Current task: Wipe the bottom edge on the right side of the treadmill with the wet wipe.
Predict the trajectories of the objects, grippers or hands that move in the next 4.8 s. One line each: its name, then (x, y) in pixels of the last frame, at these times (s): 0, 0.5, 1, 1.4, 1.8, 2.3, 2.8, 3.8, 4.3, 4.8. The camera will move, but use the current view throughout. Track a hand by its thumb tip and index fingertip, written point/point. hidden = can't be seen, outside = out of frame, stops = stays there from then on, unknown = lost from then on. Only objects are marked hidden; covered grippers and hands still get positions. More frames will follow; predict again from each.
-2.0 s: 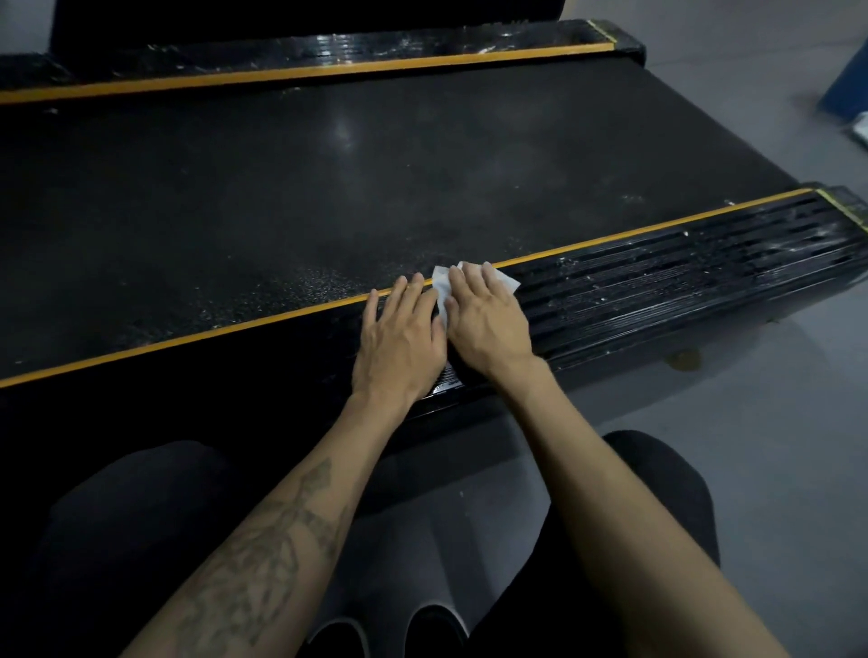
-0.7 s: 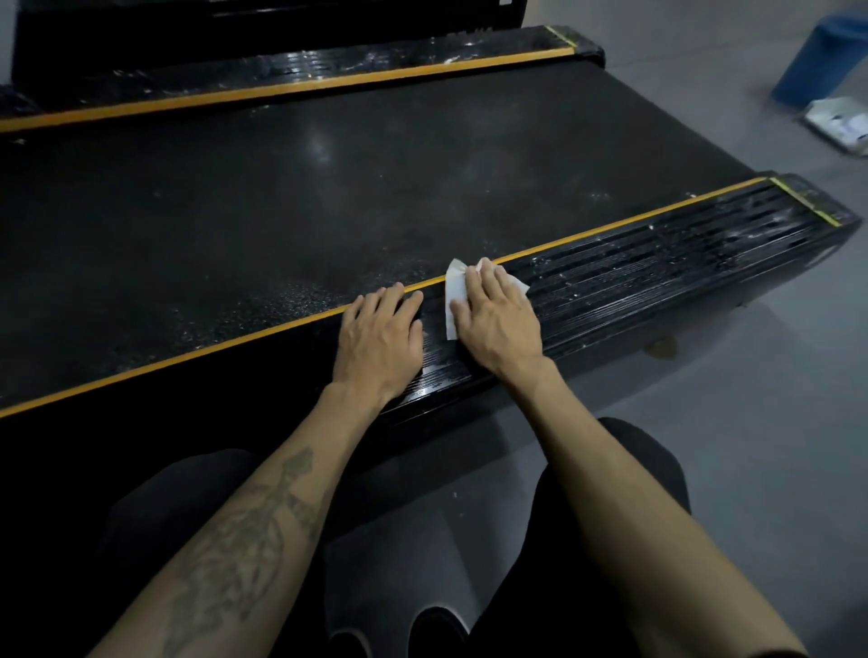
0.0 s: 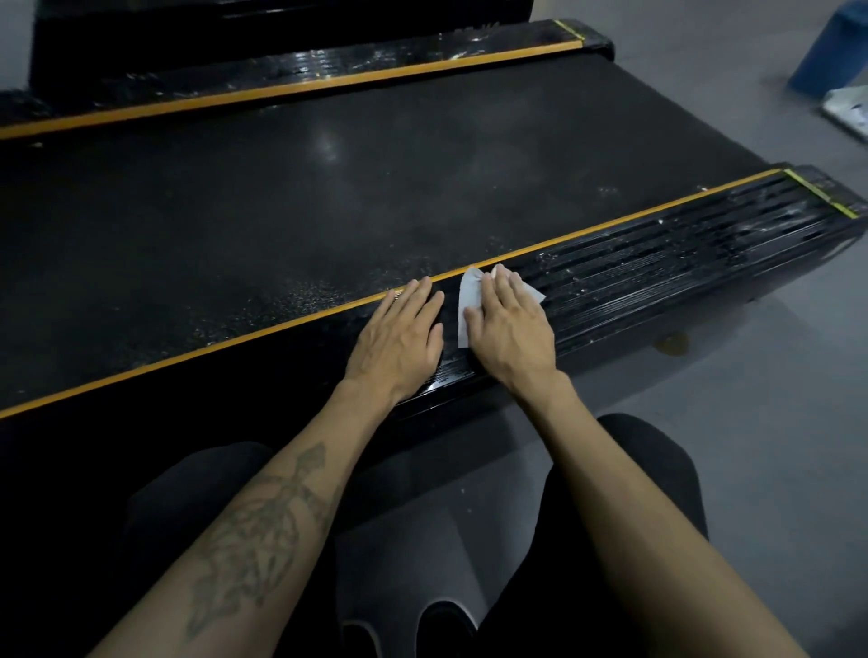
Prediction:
white wet wipe: (492, 303) (501, 314) (501, 305) (505, 307) (509, 321) (502, 329) (524, 344) (533, 330) (531, 337) (545, 326)
left hand: (437, 323)/(433, 287) (446, 313)/(441, 286) (467, 293)/(470, 260) (463, 296)/(467, 261) (467, 301)/(473, 267) (467, 298)/(476, 268) (478, 302)/(474, 266) stops
right hand: (476, 303)/(496, 270) (482, 318)/(510, 285) (482, 303)/(507, 273) (486, 304)/(518, 275) (486, 320)/(516, 292) (482, 324)/(511, 300) (505, 336)/(534, 308) (513, 337)/(537, 303) (515, 343)/(540, 313) (526, 332)/(548, 300)

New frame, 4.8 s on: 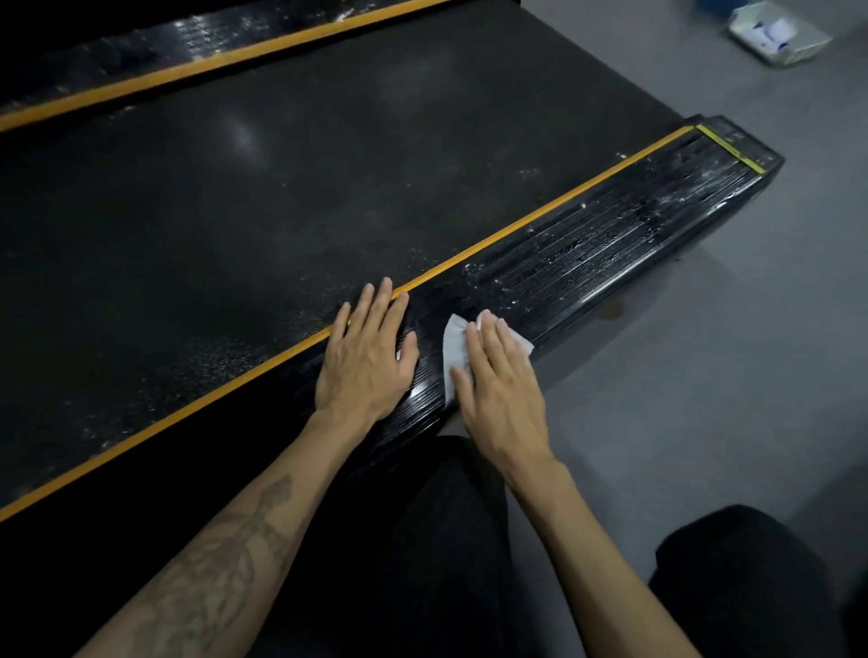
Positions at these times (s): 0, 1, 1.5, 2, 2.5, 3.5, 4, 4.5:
white wet wipe: (479, 353) (480, 352) (481, 333) (478, 339) (479, 331) (470, 314) (484, 312) (462, 312)
right hand: (460, 364)/(479, 322) (460, 363)/(482, 323) (460, 340)/(479, 298) (454, 346)/(469, 299) (456, 345)/(476, 303) (441, 329)/(461, 286) (460, 322)/(479, 285) (438, 326)/(450, 288)

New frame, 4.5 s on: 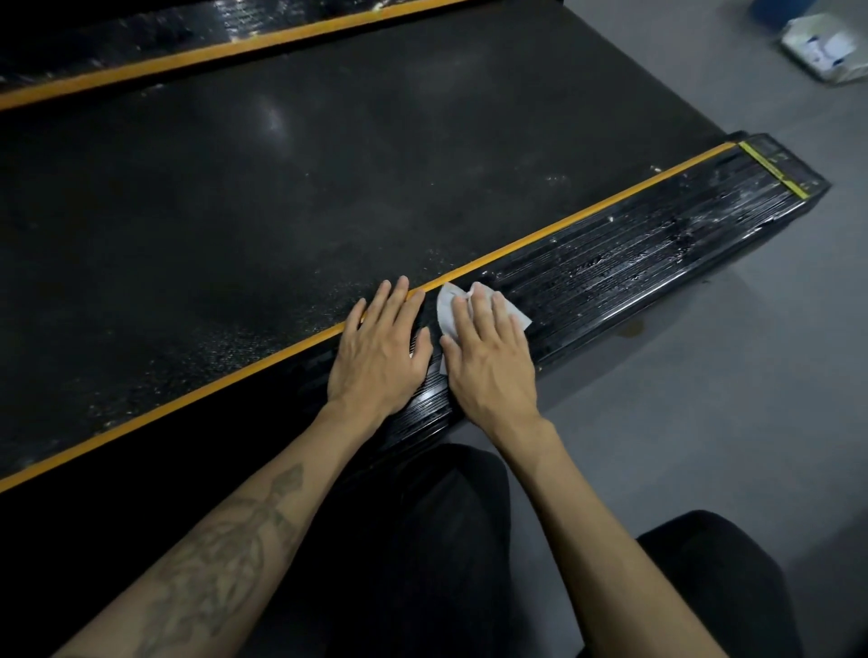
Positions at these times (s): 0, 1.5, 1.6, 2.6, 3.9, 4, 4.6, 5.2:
white wet wipe: (476, 320) (462, 290) (466, 284) (492, 308) (502, 307) (513, 314) (504, 317) (511, 339)
left hand: (422, 328)/(412, 288) (420, 326)/(412, 285) (421, 325)/(413, 286) (417, 329)/(410, 289) (437, 337)/(438, 301) (438, 337)/(439, 301) (438, 337)/(440, 304) (456, 340)/(451, 297)
right hand: (450, 333)/(466, 294) (445, 303)/(445, 272) (451, 288)/(447, 265) (466, 322)/(489, 280) (476, 316)/(501, 275) (482, 322)/(514, 285) (473, 326)/(503, 284) (477, 344)/(519, 308)

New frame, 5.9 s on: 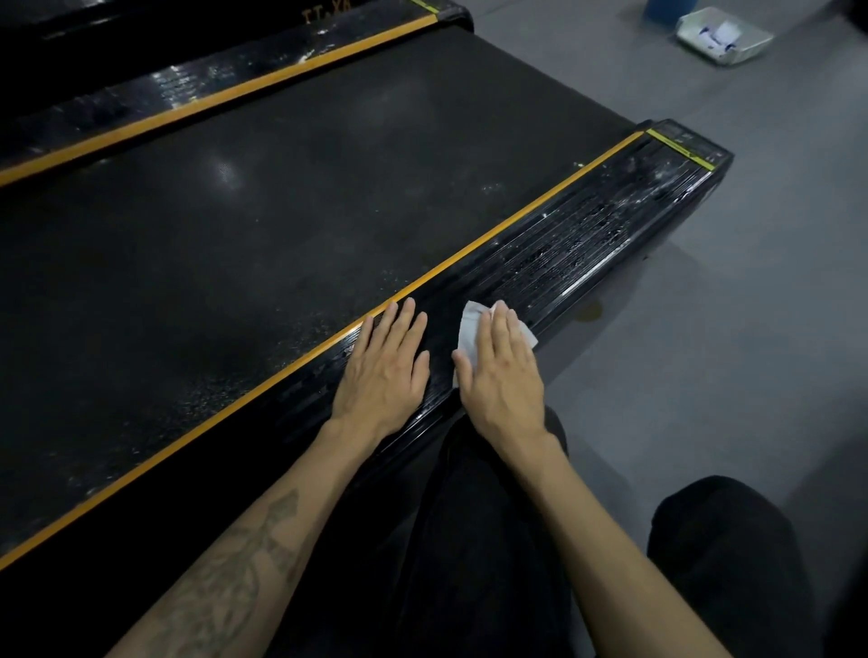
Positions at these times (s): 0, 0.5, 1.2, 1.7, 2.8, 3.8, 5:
white wet wipe: (488, 338) (482, 344) (491, 339) (514, 319) (504, 306) (499, 301) (480, 283)
left hand: (424, 350)/(417, 310) (422, 348)/(418, 313) (440, 325)/(431, 292) (447, 321)/(432, 291) (449, 316)/(432, 282) (449, 311)/(431, 280) (444, 307)/(427, 277)
right hand: (457, 351)/(491, 311) (454, 354)/(486, 315) (474, 349)/(489, 311) (495, 330)/(509, 291) (483, 319)/(496, 278) (480, 312)/(488, 275) (467, 293)/(462, 262)

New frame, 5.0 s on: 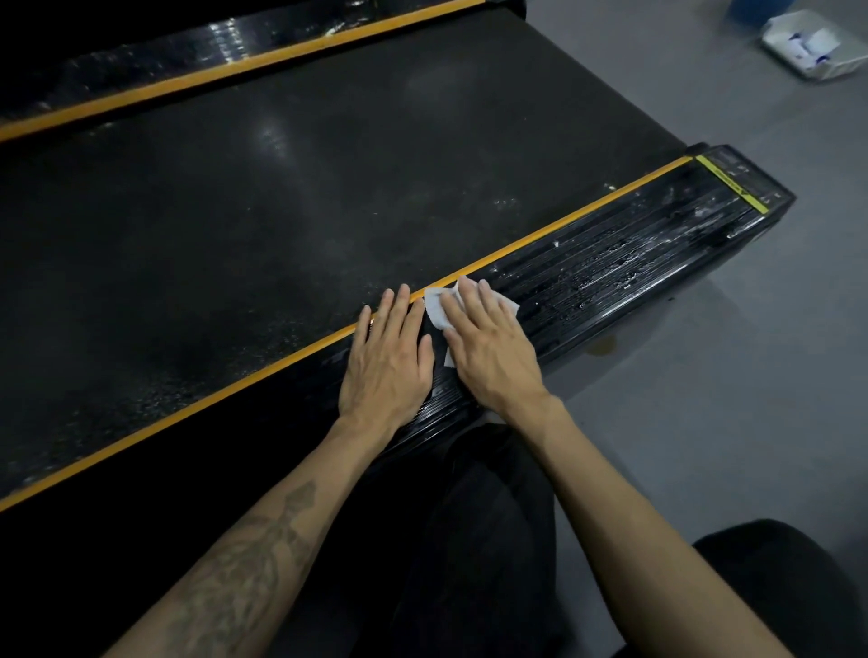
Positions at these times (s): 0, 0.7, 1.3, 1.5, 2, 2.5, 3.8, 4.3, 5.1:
white wet wipe: (468, 315) (471, 308) (479, 292) (457, 299) (482, 285) (485, 295) (487, 301) (494, 301) (518, 297)
left hand: (423, 337)/(412, 298) (423, 335)/(413, 299) (423, 334)/(413, 297) (423, 334)/(413, 297) (425, 333)/(413, 297) (426, 332)/(414, 295) (431, 330)/(415, 295) (432, 330)/(417, 294) (453, 344)/(448, 304)
right hand: (450, 325)/(452, 287) (449, 317)/(458, 278) (456, 303)/(469, 266) (439, 305)/(446, 267) (464, 290)/(476, 254) (461, 301)/(480, 266) (481, 319)/(468, 275) (461, 314)/(488, 273) (494, 308)/(516, 271)

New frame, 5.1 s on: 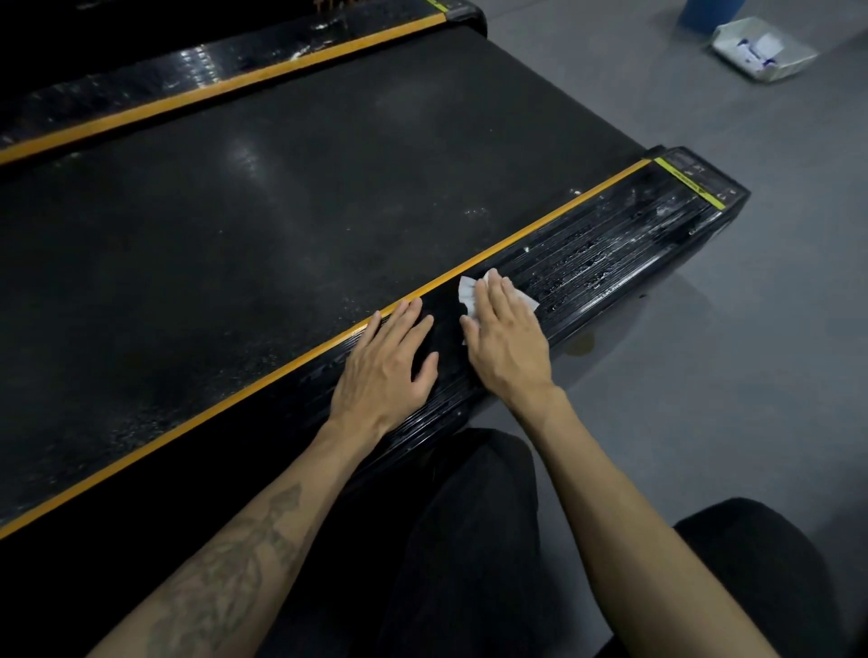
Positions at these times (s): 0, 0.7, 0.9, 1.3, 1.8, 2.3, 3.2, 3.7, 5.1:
white wet wipe: (491, 303) (497, 310) (494, 332) (495, 334) (503, 326) (522, 337) (533, 325) (547, 327) (548, 304)
left hand: (430, 352)/(423, 313) (428, 346)/(423, 309) (435, 353)/(426, 313) (436, 351)/(429, 312) (437, 351)/(432, 311) (437, 349)/(433, 313) (470, 325)/(455, 289) (472, 314)/(453, 278) (471, 314)/(454, 280)
right hand: (468, 315)/(488, 277) (471, 323)/(495, 285) (461, 344)/(495, 306) (457, 348)/(494, 308) (477, 339)/(500, 300) (499, 349)/(525, 312) (510, 340)/(529, 300) (519, 342)/(543, 304) (522, 318)/(542, 279)

